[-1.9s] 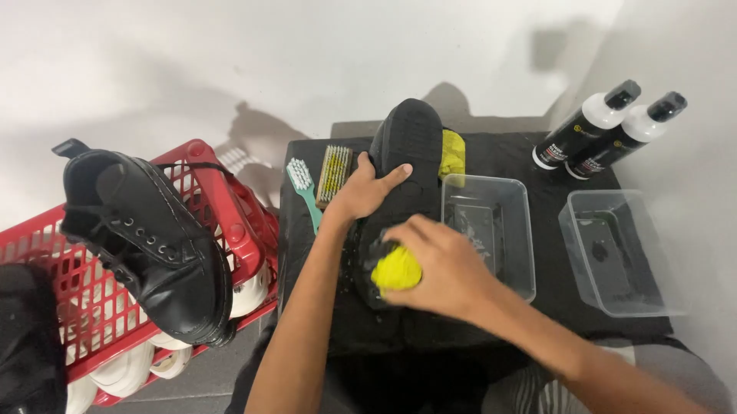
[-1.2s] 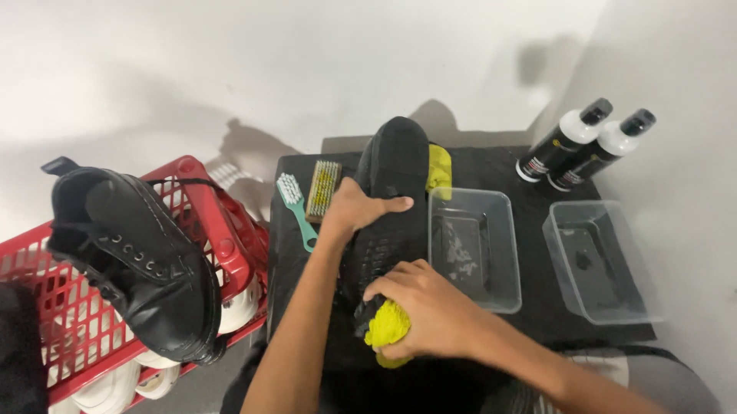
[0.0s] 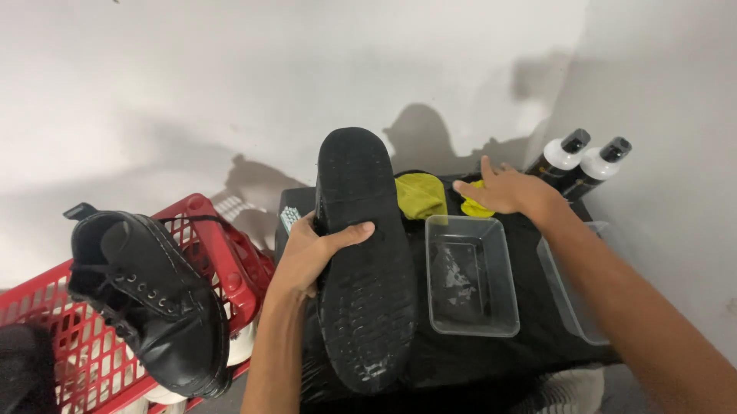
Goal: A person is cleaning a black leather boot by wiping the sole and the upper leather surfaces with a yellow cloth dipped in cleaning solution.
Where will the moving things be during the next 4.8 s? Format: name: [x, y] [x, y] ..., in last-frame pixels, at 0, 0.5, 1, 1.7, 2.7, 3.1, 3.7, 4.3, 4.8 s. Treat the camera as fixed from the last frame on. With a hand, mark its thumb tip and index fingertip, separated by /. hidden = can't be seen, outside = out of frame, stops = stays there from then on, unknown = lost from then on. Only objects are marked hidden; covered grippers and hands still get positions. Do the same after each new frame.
black leather boot: [364, 260] [369, 250] [344, 244] [358, 231] [360, 200] [341, 188] [344, 202] [348, 190] [345, 215]
yellow and grey cloth with black trim: [420, 195] [412, 191] [398, 151] [336, 158] [428, 252] [371, 277] [436, 243] [303, 268] [421, 249]
left hand: [386, 226]/[357, 213] [389, 217]/[355, 209] [317, 193]/[348, 182] [317, 184]/[347, 176] [319, 167]/[342, 179] [327, 182]/[342, 192] [314, 184]/[330, 176] [318, 170]/[331, 168] [307, 167]/[334, 169]
right hand: [453, 194]/[486, 170] [403, 218]/[400, 182] [419, 116]/[440, 124] [367, 173]/[368, 166] [391, 280]/[419, 243] [372, 308]/[376, 262] [445, 224]/[446, 214] [320, 278]/[317, 255] [432, 272]/[443, 273]

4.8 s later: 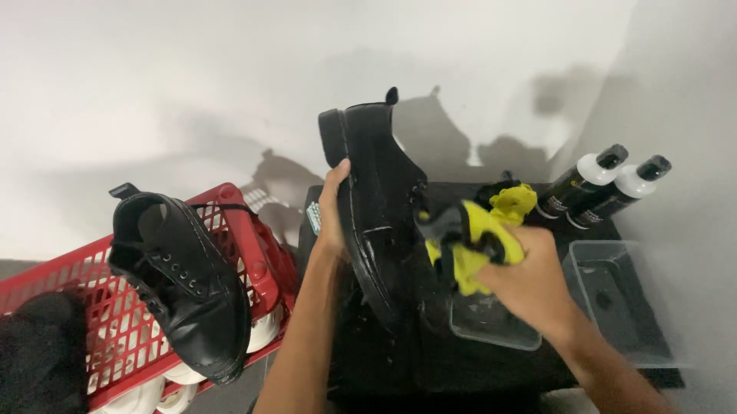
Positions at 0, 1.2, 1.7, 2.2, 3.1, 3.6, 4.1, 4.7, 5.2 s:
black leather boot: [377, 213] [374, 197] [405, 196] [378, 183] [370, 189] [365, 188] [387, 199] [383, 191] [394, 194]
yellow and grey cloth with black trim: [466, 245] [468, 230] [464, 240] [439, 253] [419, 165] [386, 234] [426, 304] [381, 300] [476, 172]
left hand: [345, 163]/[368, 167] [307, 168]/[336, 150] [368, 158]/[382, 165] [390, 182]/[364, 175] [342, 162]/[381, 165] [336, 157]/[352, 155] [353, 166]/[376, 160] [352, 161]/[371, 151] [382, 154]/[373, 166]
right hand: [463, 273]/[475, 276] [444, 242]/[438, 226] [428, 255]/[455, 223] [412, 275]/[433, 236] [393, 188]/[431, 195] [359, 258]/[361, 207] [402, 333]/[406, 289] [371, 316]/[365, 303] [454, 179]/[479, 148]

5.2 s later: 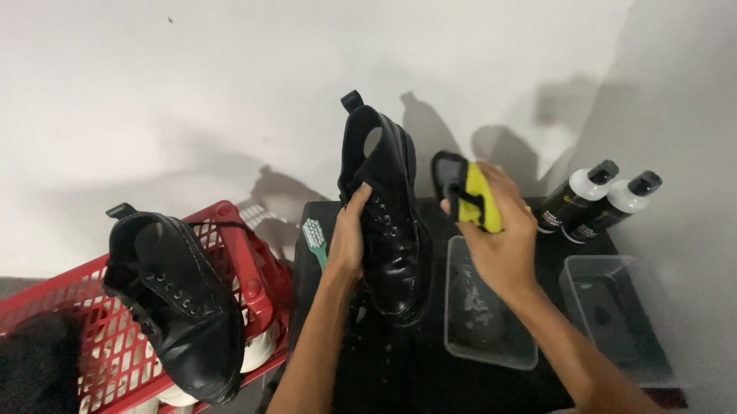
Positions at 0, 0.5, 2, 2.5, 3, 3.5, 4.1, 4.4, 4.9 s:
black leather boot: [387, 214] [382, 218] [390, 195] [397, 198] [389, 194] [408, 240] [402, 215] [396, 216] [406, 219]
yellow and grey cloth with black trim: [466, 192] [467, 229] [414, 311] [465, 232] [474, 222] [422, 215] [417, 334] [452, 228] [405, 264]
left hand: [374, 175]/[367, 185] [362, 170]/[362, 180] [386, 197]/[351, 184] [360, 189]/[360, 183] [340, 205]/[367, 177] [392, 216]/[382, 161] [385, 199]/[360, 172] [379, 192]/[364, 181] [385, 195]/[399, 206]
right hand: [445, 200]/[469, 169] [442, 234]/[468, 202] [389, 340]/[399, 306] [439, 230]/[451, 227] [459, 223]/[469, 233] [397, 246]/[400, 204] [410, 371]/[405, 339] [440, 230]/[454, 220] [394, 277]/[390, 245]

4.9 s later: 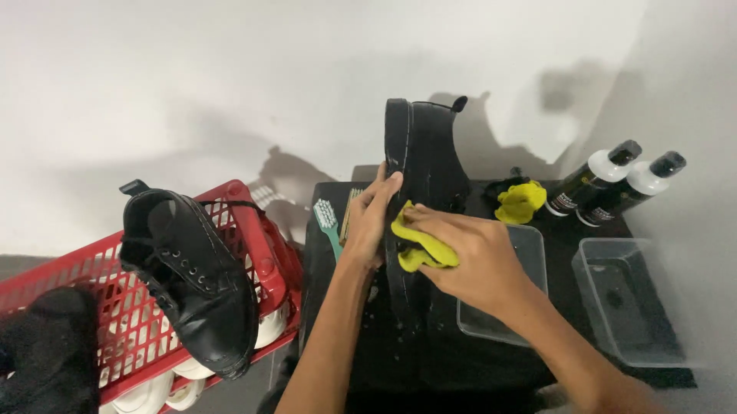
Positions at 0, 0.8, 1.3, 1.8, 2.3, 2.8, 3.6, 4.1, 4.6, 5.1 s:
black leather boot: [421, 198] [427, 198] [418, 211] [427, 226] [428, 222] [423, 219] [431, 223] [432, 237] [432, 229] [424, 228]
yellow and grey cloth with black trim: [421, 241] [425, 242] [464, 208] [442, 163] [453, 165] [462, 166] [496, 155] [467, 164] [499, 171] [447, 201]
left hand: [401, 172]/[414, 184] [404, 173]/[402, 171] [402, 172]/[404, 176] [434, 200]/[419, 180] [434, 202]/[417, 180] [434, 206]/[412, 177] [422, 189]/[416, 190] [439, 206]/[423, 188] [425, 185]/[426, 201] [423, 188]/[429, 204]
right hand: [410, 254]/[407, 222] [418, 247]/[401, 230] [458, 210]/[452, 180] [435, 181]/[433, 142] [441, 174]/[446, 150] [448, 174]/[449, 145] [477, 166]/[485, 140] [460, 180]/[468, 159] [504, 174]/[525, 142] [438, 212]/[438, 185]

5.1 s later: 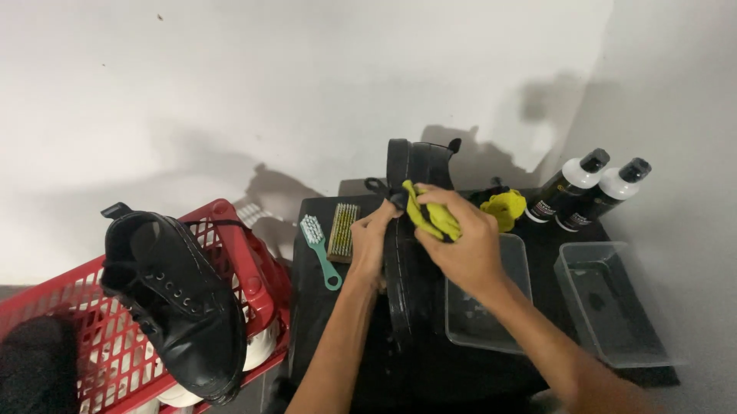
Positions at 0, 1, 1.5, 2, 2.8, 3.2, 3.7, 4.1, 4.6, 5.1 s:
black leather boot: [409, 239] [416, 242] [420, 239] [404, 228] [408, 242] [411, 245] [409, 245] [401, 245] [397, 223] [412, 221]
yellow and grey cloth with black trim: [428, 212] [436, 213] [445, 191] [448, 246] [439, 207] [447, 202] [444, 206] [418, 231] [485, 224] [471, 264]
left hand: [406, 199]/[413, 215] [415, 216]/[419, 224] [410, 208]/[416, 223] [387, 198]/[390, 219] [402, 199]/[404, 219] [403, 200]/[403, 225] [402, 198]/[404, 218] [393, 203]/[395, 220] [367, 193]/[374, 207] [377, 196]/[393, 204]
right hand: [420, 223]/[418, 196] [424, 222]/[420, 198] [440, 198]/[425, 171] [438, 247]/[413, 251] [424, 203]/[417, 188] [406, 214]/[417, 213] [416, 206]/[436, 206] [394, 232]/[398, 225] [483, 197]/[482, 192] [453, 207]/[437, 200]

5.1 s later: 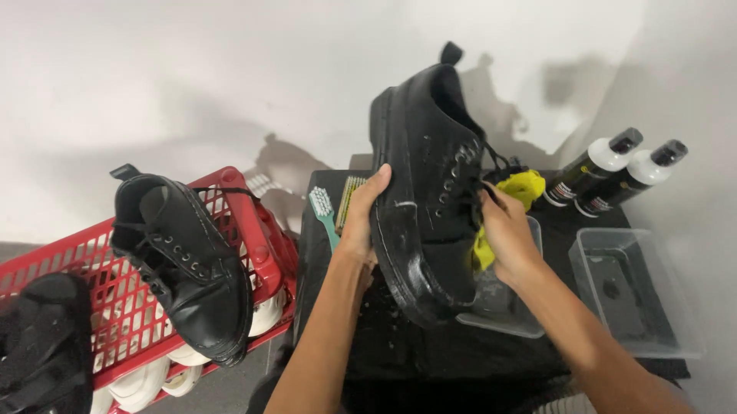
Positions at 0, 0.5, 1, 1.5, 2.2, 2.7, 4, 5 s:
black leather boot: [426, 195] [446, 219] [435, 234] [451, 245] [449, 254] [433, 247] [435, 242] [418, 240]
yellow and grey cloth with black trim: [485, 244] [504, 247] [490, 258] [520, 251] [518, 176] [488, 220] [492, 225] [480, 233]
left hand: [392, 167]/[407, 177] [403, 176]/[412, 219] [463, 237]/[391, 181] [454, 209]/[448, 200] [433, 212]/[451, 229] [409, 198]/[430, 207] [416, 193]/[422, 200] [390, 199]/[412, 201]
right hand: [471, 184]/[454, 175] [498, 203]/[484, 234] [474, 204]/[461, 220] [498, 216]/[494, 197] [484, 176]/[512, 136] [460, 215]/[468, 185] [452, 205]/[460, 202] [443, 212]/[440, 209]

